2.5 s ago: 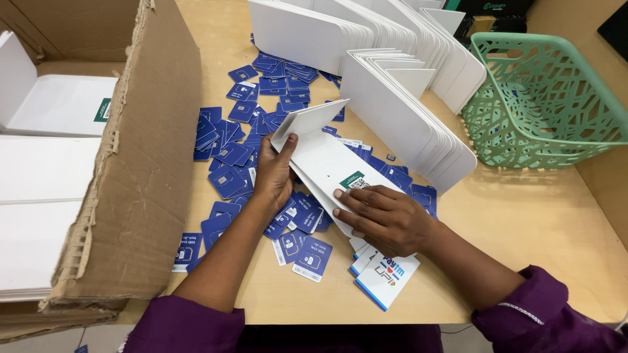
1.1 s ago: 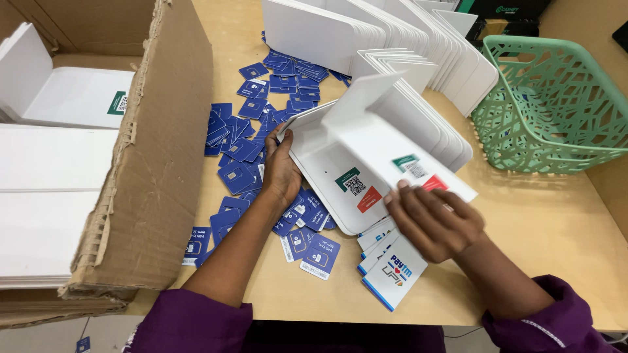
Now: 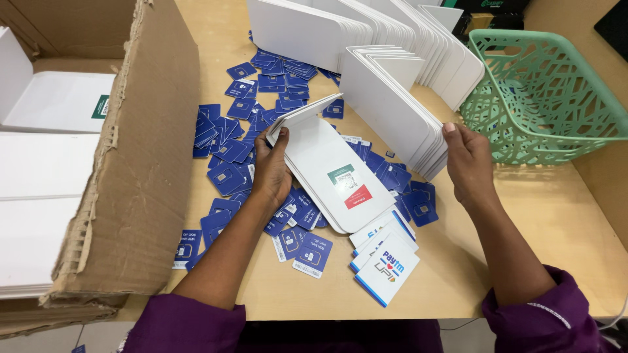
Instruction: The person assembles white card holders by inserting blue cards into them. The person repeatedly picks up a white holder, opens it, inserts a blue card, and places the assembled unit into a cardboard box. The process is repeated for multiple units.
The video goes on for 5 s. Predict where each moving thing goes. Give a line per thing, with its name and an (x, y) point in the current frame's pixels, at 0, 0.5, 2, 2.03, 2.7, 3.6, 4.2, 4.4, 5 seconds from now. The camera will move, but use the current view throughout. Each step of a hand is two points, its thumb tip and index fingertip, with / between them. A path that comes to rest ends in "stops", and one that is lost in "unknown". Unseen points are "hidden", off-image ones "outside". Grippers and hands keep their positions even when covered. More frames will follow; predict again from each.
stack of white card holders: (326, 169) (322, 165) (323, 168) (324, 168) (313, 166) (323, 169) (324, 169) (324, 170) (316, 175)
white L-shaped card holder: (412, 100) (422, 106) (421, 86) (410, 94) (325, 159) (328, 164) (329, 164) (329, 166) hidden
white L-shaped card holder: hidden hidden hidden hidden (428, 120) (426, 111) (450, 114) (463, 90) (332, 160)
left hand: (287, 129)/(276, 126) (283, 128)/(273, 126) (284, 129)/(274, 128) (283, 129)/(274, 128) (296, 134)/(275, 128) (286, 130)/(278, 129) (287, 130)/(279, 129) (287, 131)/(277, 128) (274, 122)/(276, 126)
right hand: (450, 124)/(436, 128) (465, 118)/(461, 121) (464, 131)/(465, 132) (457, 136)/(458, 138) (333, 222)/(328, 190) (463, 126)/(465, 121) (512, 117)/(505, 114) (526, 122)/(521, 118) (338, 216)/(336, 196)

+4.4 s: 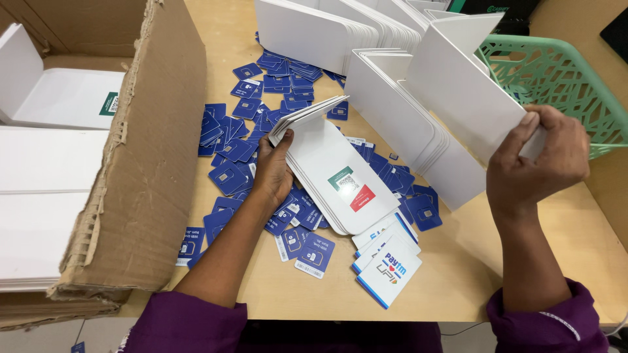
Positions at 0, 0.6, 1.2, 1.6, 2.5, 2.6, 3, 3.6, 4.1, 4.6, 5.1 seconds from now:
stack of white card holders: (329, 171) (320, 176) (321, 174) (326, 171) (322, 172) (322, 173) (316, 173) stops
white L-shaped card holder: (471, 93) (338, 161) (344, 166) (333, 166) hidden hidden hidden hidden hidden hidden hidden
white L-shaped card holder: (456, 162) (456, 162) (445, 137) (430, 80) (341, 162) (341, 163) (335, 163) (332, 163) hidden hidden hidden
white L-shaped card holder: hidden hidden hidden hidden hidden hidden (415, 101) (432, 106) (346, 159) (341, 165) (339, 163)
left hand: (293, 131)/(283, 128) (280, 122)/(282, 126) (299, 130)/(273, 122) (289, 128)/(279, 119) (294, 132)/(276, 117) (287, 129)/(276, 116) (292, 135)/(270, 116) (286, 127)/(269, 116) (294, 130)/(269, 115) stops
right hand: (534, 127)/(529, 122) (343, 217)/(341, 197) (445, 162)/(459, 134) (468, 138)/(466, 131) (401, 160)/(406, 138) (439, 134)/(449, 115) (447, 130)/(439, 130) (476, 154)/(476, 150) (374, 210)/(362, 199) (428, 141)/(441, 120) (451, 127)/(452, 128)

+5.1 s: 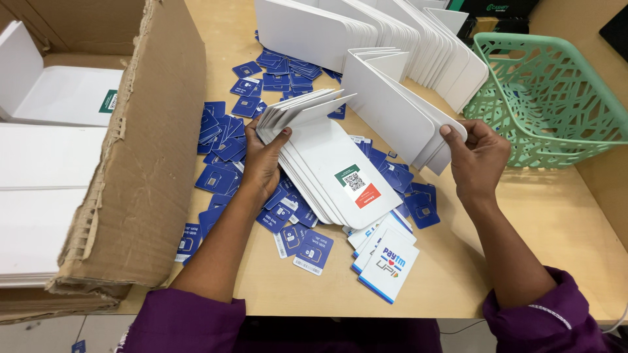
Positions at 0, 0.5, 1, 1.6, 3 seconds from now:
stack of white card holders: (311, 171) (311, 172) (307, 172) (310, 171) (291, 124)
white L-shaped card holder: (424, 110) (411, 106) (333, 158) (336, 167) hidden
white L-shaped card holder: hidden hidden hidden (406, 101) (345, 182)
right hand: (447, 127)/(448, 128) (480, 154)/(481, 150) (360, 219)/(344, 197) (442, 125)/(442, 120) (393, 238)/(400, 238)

